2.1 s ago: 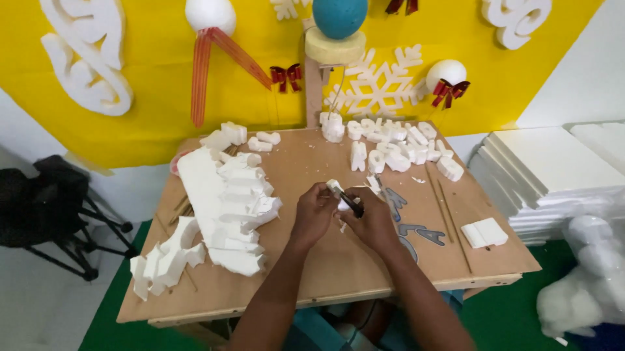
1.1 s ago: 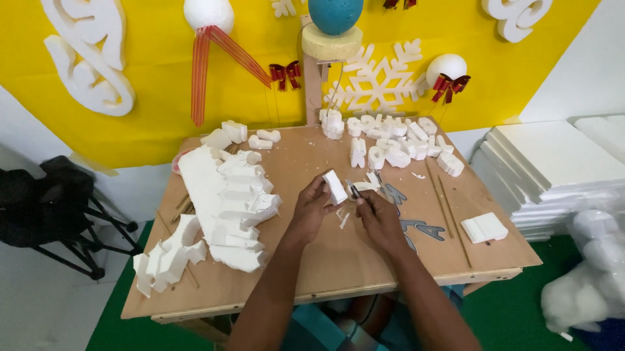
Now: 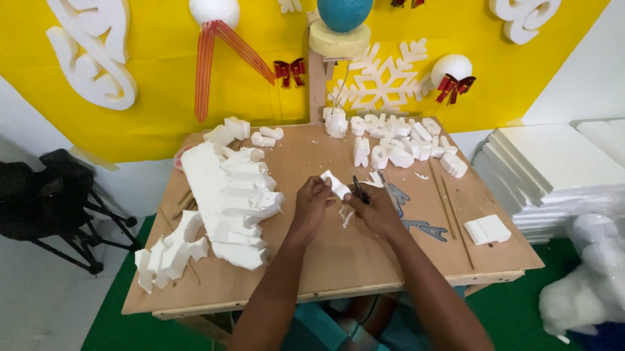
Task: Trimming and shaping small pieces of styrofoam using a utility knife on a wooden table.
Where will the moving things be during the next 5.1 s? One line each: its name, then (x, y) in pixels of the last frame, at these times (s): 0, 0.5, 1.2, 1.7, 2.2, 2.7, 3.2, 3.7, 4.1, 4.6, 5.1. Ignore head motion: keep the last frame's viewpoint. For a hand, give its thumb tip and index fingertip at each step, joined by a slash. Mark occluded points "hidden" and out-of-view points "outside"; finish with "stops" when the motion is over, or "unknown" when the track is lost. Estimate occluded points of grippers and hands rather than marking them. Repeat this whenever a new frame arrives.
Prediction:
black and yellow utility knife: (360, 192) (366, 208) (362, 218) (362, 220) (364, 212) (365, 213) (364, 212) (371, 205) (372, 206) (369, 205) (356, 194)
left hand: (330, 178)/(331, 178) (335, 181)/(329, 176) (330, 185)/(325, 175) (331, 186)/(326, 175) (333, 184)/(329, 175) (339, 188)/(337, 180) (340, 194)/(337, 182) (341, 197)/(337, 178) (340, 196)/(332, 183) (337, 189)/(327, 179) (344, 190)/(337, 174)
right hand: (346, 197)/(347, 194) (360, 189)/(348, 191) (355, 203)/(346, 197) (353, 205)/(346, 199) (359, 198)/(350, 191) (360, 197)/(351, 192) (362, 197)/(351, 191) (373, 189)/(360, 186) (372, 189)/(360, 188) (367, 193)/(356, 187) (362, 195)/(348, 200)

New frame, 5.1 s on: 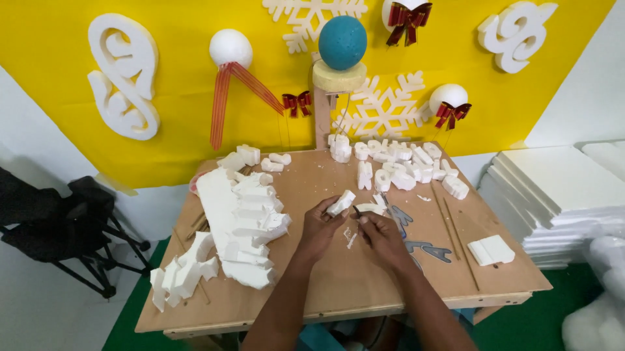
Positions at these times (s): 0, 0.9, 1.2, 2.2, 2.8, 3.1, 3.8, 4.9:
small white styrofoam piece: (341, 203) (345, 202) (343, 201) (347, 205) (345, 204) (345, 202) (347, 202) (364, 212)
black and yellow utility knife: (359, 215) (363, 214) (361, 216) (378, 207) (363, 213) (357, 215) (363, 213) (386, 213)
left hand: (348, 212)/(341, 197) (347, 213)/(342, 195) (347, 213)/(343, 196) (347, 217)/(346, 201) (346, 217)/(345, 202) (345, 217)/(345, 203) (342, 213)/(343, 204) (361, 233)/(354, 216)
right hand: (365, 217)/(352, 222) (366, 218)/(356, 214) (364, 222)/(358, 209) (379, 212)/(375, 195) (366, 220)/(359, 207) (361, 224)/(357, 204) (366, 221)/(357, 204) (374, 212)/(370, 216)

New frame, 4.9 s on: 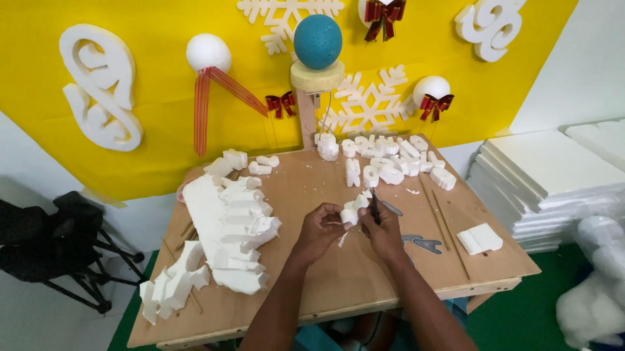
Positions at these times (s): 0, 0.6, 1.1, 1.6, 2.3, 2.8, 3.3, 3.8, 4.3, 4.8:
small white styrofoam piece: (353, 210) (350, 208) (347, 210) (339, 203) (334, 200) (327, 197) (327, 199) (327, 199) (338, 201) (344, 203)
black and yellow utility knife: (375, 209) (377, 208) (374, 211) (372, 207) (352, 215) (348, 214) (347, 215) (352, 211) (368, 215) (370, 209)
left hand: (351, 230)/(343, 214) (337, 218)/(332, 202) (332, 210)/(332, 204) (328, 211)/(327, 197) (333, 211)/(329, 202) (331, 210)/(325, 199) (332, 210)/(326, 199) (332, 211)/(325, 199) (345, 215)/(336, 204) (337, 210)/(335, 205)
right hand: (363, 209)/(360, 213) (367, 207)/(361, 209) (364, 210)/(355, 202) (368, 207)/(357, 198) (360, 211)/(345, 211) (353, 219)/(341, 205) (352, 220)/(340, 206) (360, 215)/(347, 203) (353, 214)/(351, 208) (358, 213)/(353, 209)

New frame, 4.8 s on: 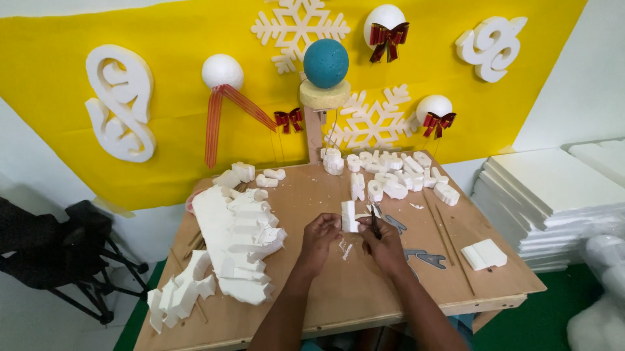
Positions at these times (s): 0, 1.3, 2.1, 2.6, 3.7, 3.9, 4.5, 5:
small white styrofoam piece: (349, 216) (344, 222) (346, 227) (339, 226) stops
black and yellow utility knife: (374, 223) (371, 227) (371, 242) (354, 231) (357, 235) stops
right hand: (362, 227)/(357, 223) (358, 229)/(354, 226) (359, 231)/(352, 234) (355, 232)/(344, 220) (353, 237)/(347, 220) (353, 236)/(346, 222) (351, 232)/(346, 230) (351, 233)/(346, 233)

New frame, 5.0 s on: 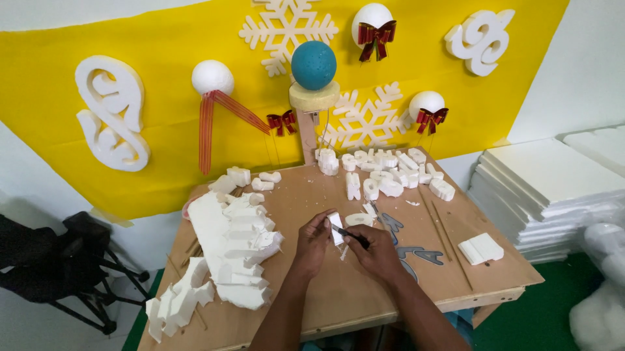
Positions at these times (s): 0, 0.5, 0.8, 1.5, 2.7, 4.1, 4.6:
small white styrofoam piece: (336, 228) (336, 228) (334, 228) (333, 227) (342, 235) (345, 240) (339, 234)
black and yellow utility knife: (353, 236) (352, 235) (355, 234) (358, 231) (368, 228) (369, 233) (375, 228)
left hand: (328, 222)/(335, 210) (328, 223)/(334, 210) (328, 220)/(335, 208) (326, 219)/(334, 207) (337, 226)/(344, 216) (350, 239)/(345, 228) (335, 223)/(334, 214)
right hand: (346, 234)/(341, 234) (346, 234)/(341, 233) (350, 230)/(344, 230) (354, 228)/(347, 228) (361, 226)/(357, 231) (357, 226)/(352, 225) (366, 220)/(361, 228)

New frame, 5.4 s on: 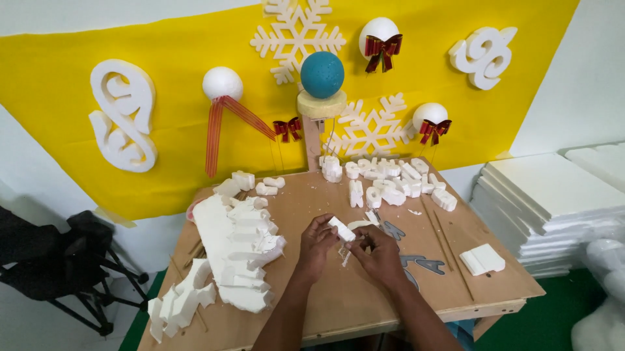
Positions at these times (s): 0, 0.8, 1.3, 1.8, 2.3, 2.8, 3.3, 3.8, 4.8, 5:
small white styrofoam piece: (342, 230) (348, 236) (338, 227) (346, 230) (331, 217) (349, 228) (347, 230) (350, 231) (347, 228) (345, 224)
black and yellow utility knife: (365, 242) (373, 240) (374, 237) (374, 238) (368, 237) (377, 235) (377, 235) (378, 231) (373, 233) (371, 233)
left hand: (335, 228)/(333, 217) (352, 243)/(346, 223) (338, 233)/(324, 219) (342, 232)/(339, 224) (325, 224)/(323, 214) (337, 227)/(340, 223) (330, 224)/(339, 230) (341, 233)/(344, 222) (348, 239)/(345, 227) (344, 236)/(340, 220)
right hand: (350, 243)/(352, 234) (362, 232)/(360, 236) (365, 232)/(362, 230) (360, 232)/(361, 230) (361, 233)/(360, 242) (366, 232)/(363, 228) (361, 232)/(361, 233) (366, 229)/(362, 235) (358, 238)/(359, 238) (362, 230)/(355, 236)

